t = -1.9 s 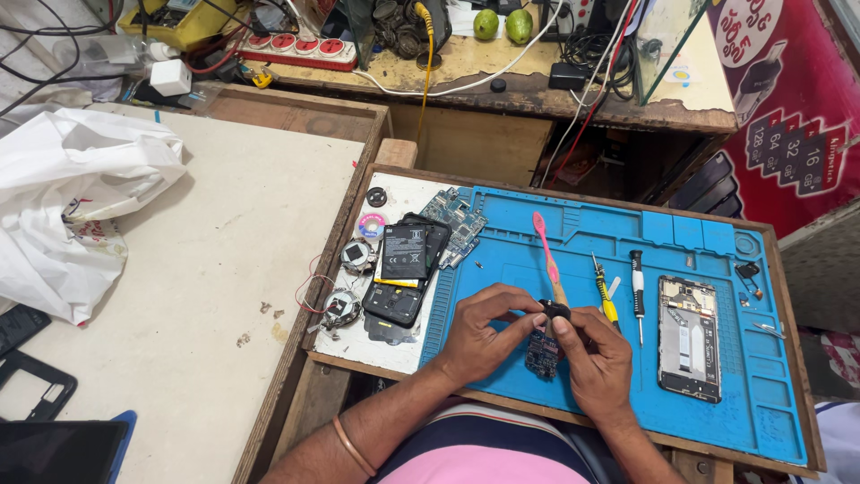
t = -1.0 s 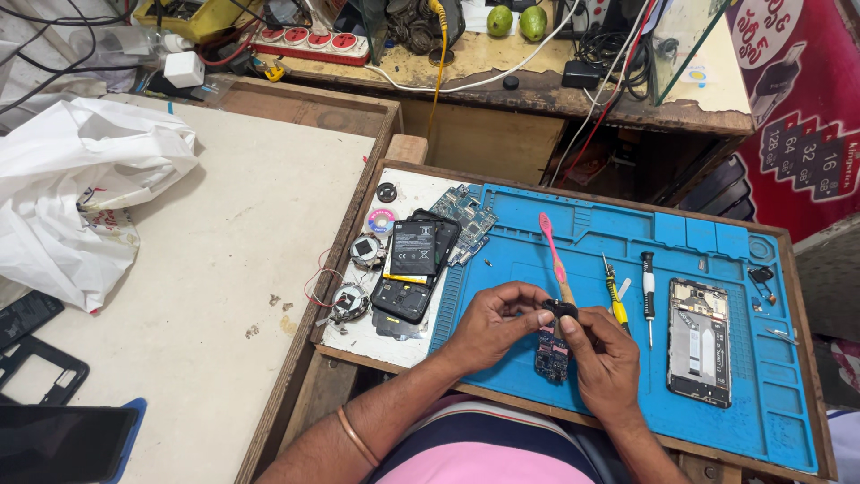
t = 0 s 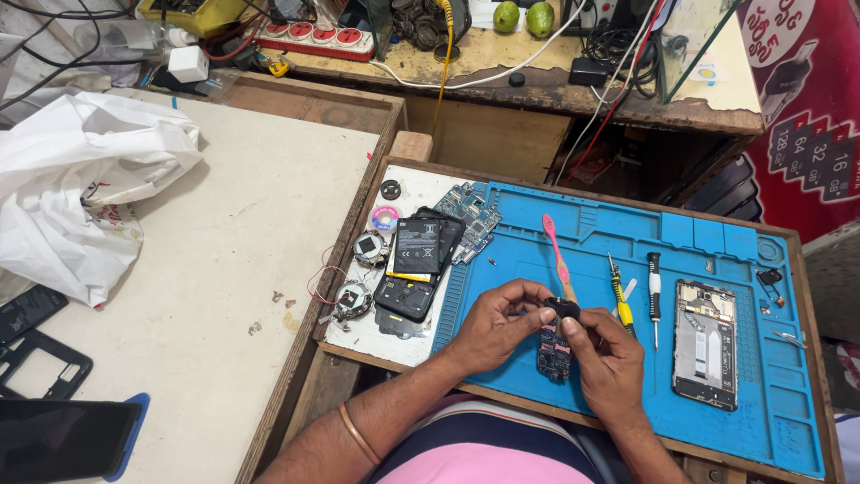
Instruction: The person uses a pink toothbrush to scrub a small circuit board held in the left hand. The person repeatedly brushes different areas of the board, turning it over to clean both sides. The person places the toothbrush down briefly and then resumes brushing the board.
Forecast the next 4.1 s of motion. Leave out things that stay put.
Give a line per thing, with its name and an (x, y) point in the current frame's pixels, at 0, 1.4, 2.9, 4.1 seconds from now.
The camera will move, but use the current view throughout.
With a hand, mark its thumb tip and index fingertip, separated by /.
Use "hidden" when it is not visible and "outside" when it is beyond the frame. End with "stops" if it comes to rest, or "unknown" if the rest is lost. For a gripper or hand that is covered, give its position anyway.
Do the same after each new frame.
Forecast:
left hand: (548, 316)/(553, 303) (549, 315)/(555, 308) (560, 346)/(568, 309) (547, 315)/(557, 297)
right hand: (567, 326)/(561, 318) (568, 325)/(558, 319) (587, 319)/(565, 315) (579, 328)/(567, 323)

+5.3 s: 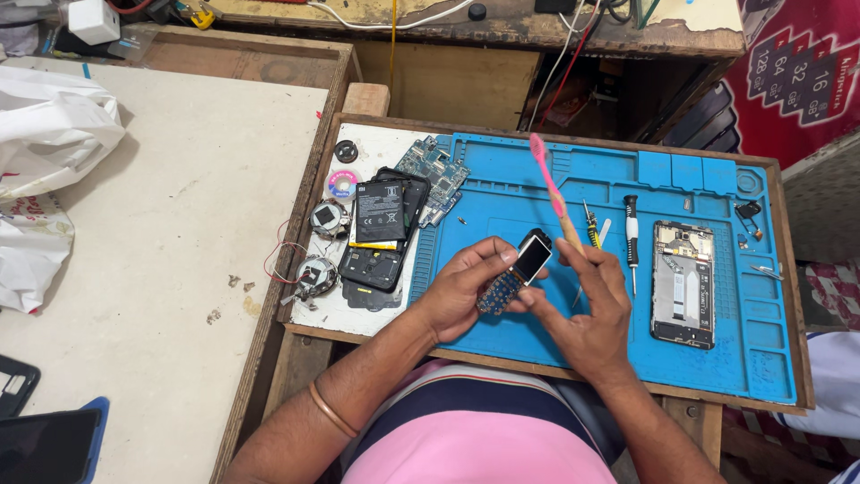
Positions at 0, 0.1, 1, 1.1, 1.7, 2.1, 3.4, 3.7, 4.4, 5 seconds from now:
pink toothbrush: (560, 208) (555, 210) (553, 218) (552, 217) (546, 219) (545, 223) (534, 231) stops
small phone circuit board with screen: (515, 274) (518, 276) (521, 286) (522, 287) (519, 289) (523, 291) (526, 282) (533, 288) (536, 295) (538, 293)
left hand: (510, 252)/(519, 261) (512, 257)/(520, 266) (519, 269)/(523, 273) (518, 272)/(521, 273) (520, 277)/(521, 278) (522, 280)/(526, 279) (537, 303)/(527, 274) (522, 282)/(522, 269) (522, 283)/(530, 251) (526, 288)/(536, 245)
right hand: (525, 297)/(559, 244) (524, 296)/(556, 246) (528, 294)/(554, 241) (526, 295)/(553, 242) (525, 296)/(550, 245) (550, 282)/(556, 258) (558, 271)/(549, 267) stops

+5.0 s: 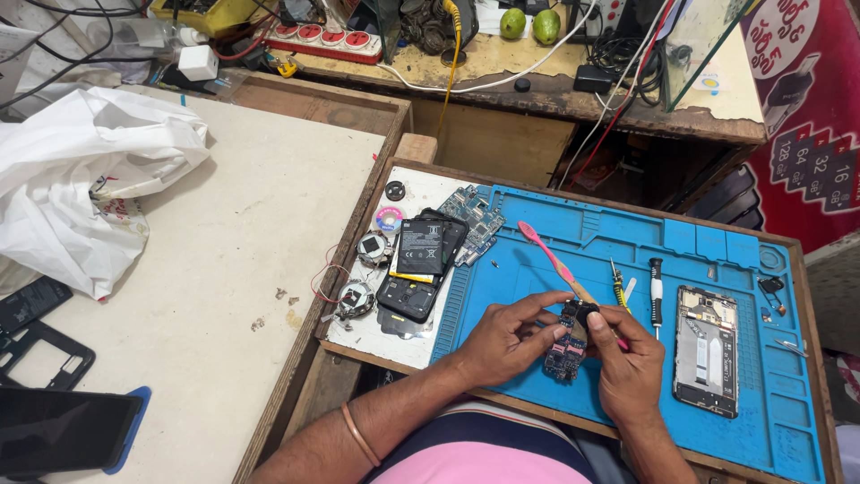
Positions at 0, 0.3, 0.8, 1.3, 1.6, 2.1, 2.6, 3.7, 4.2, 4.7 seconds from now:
pink toothbrush: (571, 280) (568, 281) (561, 280) (552, 282) (551, 282) (574, 275) (586, 273) (589, 282) (619, 281) (602, 292)
small phone circuit board with screen: (568, 340) (567, 339) (565, 337) (560, 330) (560, 330) (537, 299) (524, 291) (535, 296) (552, 321) (560, 334)
left hand: (558, 333)/(569, 294) (558, 332)/(569, 289) (554, 329)/(565, 288) (550, 322)/(557, 280) (552, 326)/(557, 279) (529, 291)/(523, 253) (518, 284)/(510, 249) (528, 293)/(515, 248) (546, 316)/(553, 285) (553, 324)/(566, 300)
right hand: (593, 320)/(583, 313) (594, 320)/(582, 315) (596, 318)/(578, 314) (583, 323)/(570, 322) (583, 322)/(569, 322) (599, 318)/(582, 305) (619, 319)/(612, 288) (621, 322)/(604, 296) (610, 317)/(598, 298) (591, 322)/(579, 313)

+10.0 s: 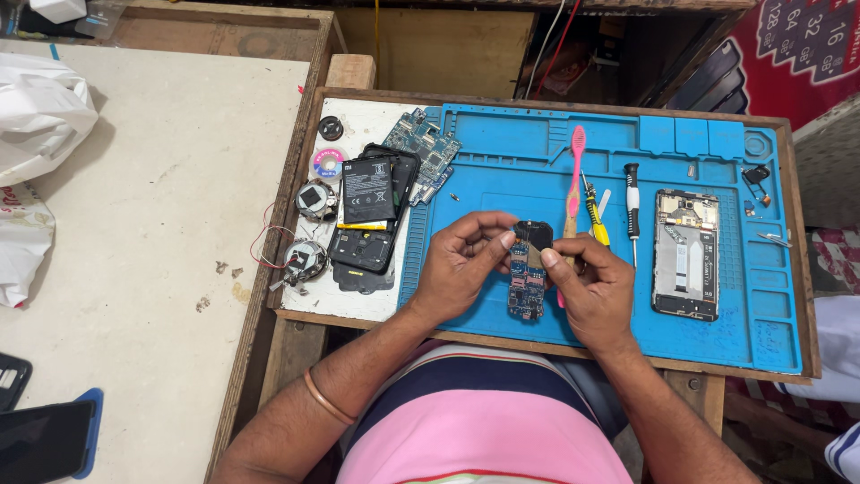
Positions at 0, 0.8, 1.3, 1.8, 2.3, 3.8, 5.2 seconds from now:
pink toothbrush: (571, 210) (579, 210) (599, 204) (571, 207) (581, 203) stops
left hand: (509, 241)/(517, 223) (511, 243)/(534, 222) (511, 238)/(530, 208) (515, 249)/(528, 216) (516, 250)/(526, 218) (509, 244)/(515, 213) (514, 249)/(525, 226)
right hand: (547, 257)/(545, 250) (525, 268)/(536, 232) (549, 253)/(553, 233) (537, 259)/(542, 242) (539, 260)/(547, 236) (520, 278)/(537, 222) (548, 256)/(550, 237)

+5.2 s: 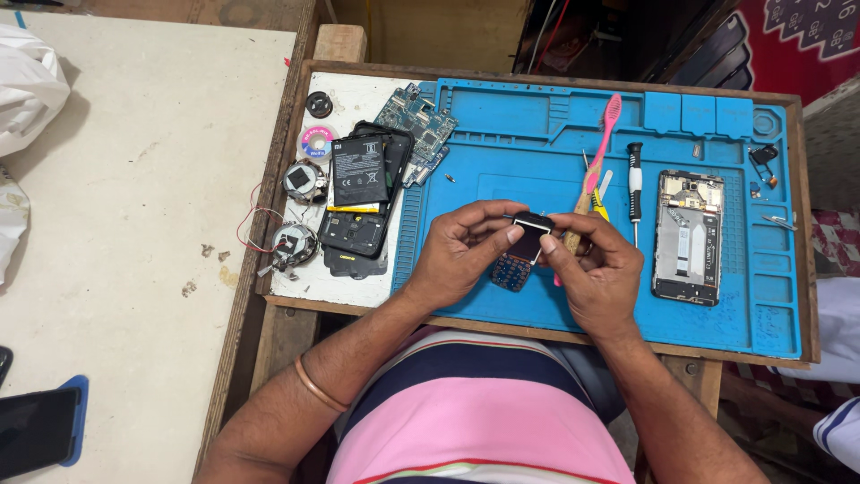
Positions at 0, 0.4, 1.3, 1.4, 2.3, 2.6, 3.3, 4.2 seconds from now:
pink toothbrush: (590, 184) (586, 185) (575, 187) (575, 185) (577, 194) (562, 198) (574, 192) (599, 187)
small phone circuit board with screen: (520, 253) (519, 255) (511, 253) (510, 253) (512, 255) (512, 251) (526, 246) (503, 235)
left hand: (513, 235)/(525, 209) (511, 234)/(521, 218) (511, 243)/(516, 208) (512, 242)/(517, 207) (514, 245)/(519, 210) (513, 242)/(518, 207) (515, 235)/(508, 222) (500, 217)/(517, 207)
right hand: (548, 242)/(550, 222) (548, 240)/(548, 223) (543, 235)/(541, 219) (542, 235)/(542, 217) (545, 238)/(546, 222) (538, 241)/(537, 233) (549, 240)/(551, 233) (557, 235)/(558, 212)

